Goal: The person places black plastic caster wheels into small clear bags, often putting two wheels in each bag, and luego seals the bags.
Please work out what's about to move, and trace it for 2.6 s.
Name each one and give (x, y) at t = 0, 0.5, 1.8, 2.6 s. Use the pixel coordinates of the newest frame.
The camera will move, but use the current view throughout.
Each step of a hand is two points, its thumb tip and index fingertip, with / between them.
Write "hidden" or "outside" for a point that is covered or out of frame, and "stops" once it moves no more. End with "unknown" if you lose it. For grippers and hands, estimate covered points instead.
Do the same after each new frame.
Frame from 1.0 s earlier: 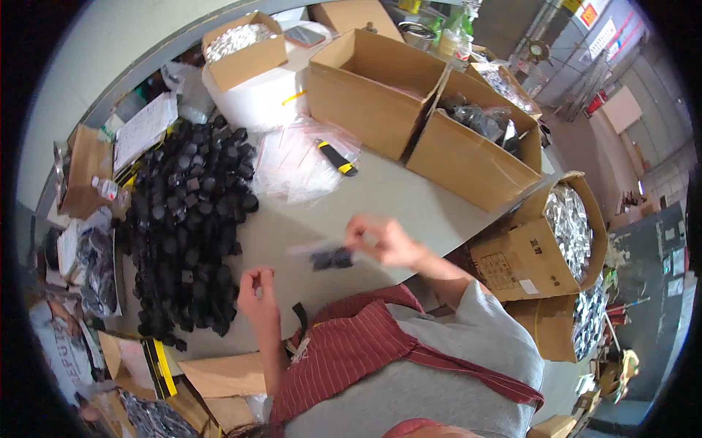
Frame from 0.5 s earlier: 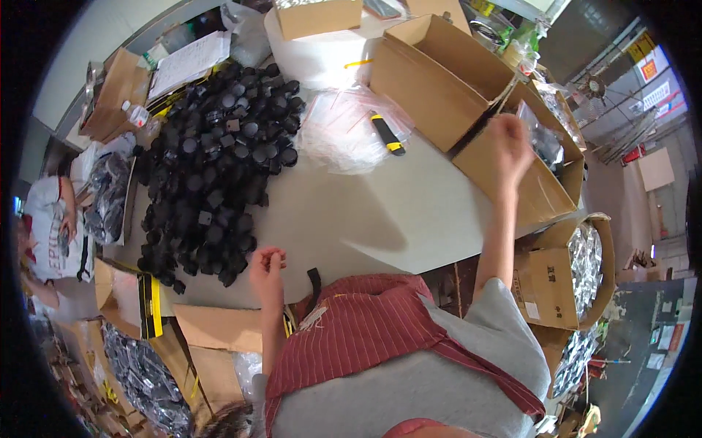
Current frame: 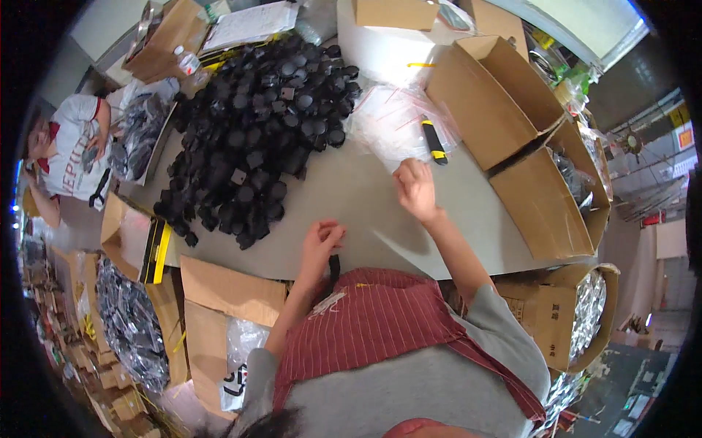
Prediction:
empty small clear zip bag: (397, 157) (354, 219) (333, 238) (339, 234)
left hand: (337, 228)/(335, 221) (339, 215)/(345, 199) (343, 236)/(346, 243) (339, 244)/(343, 244)
right hand: (398, 180)/(399, 175) (382, 193)/(376, 185) (351, 237)/(356, 245) (349, 237)/(352, 235)

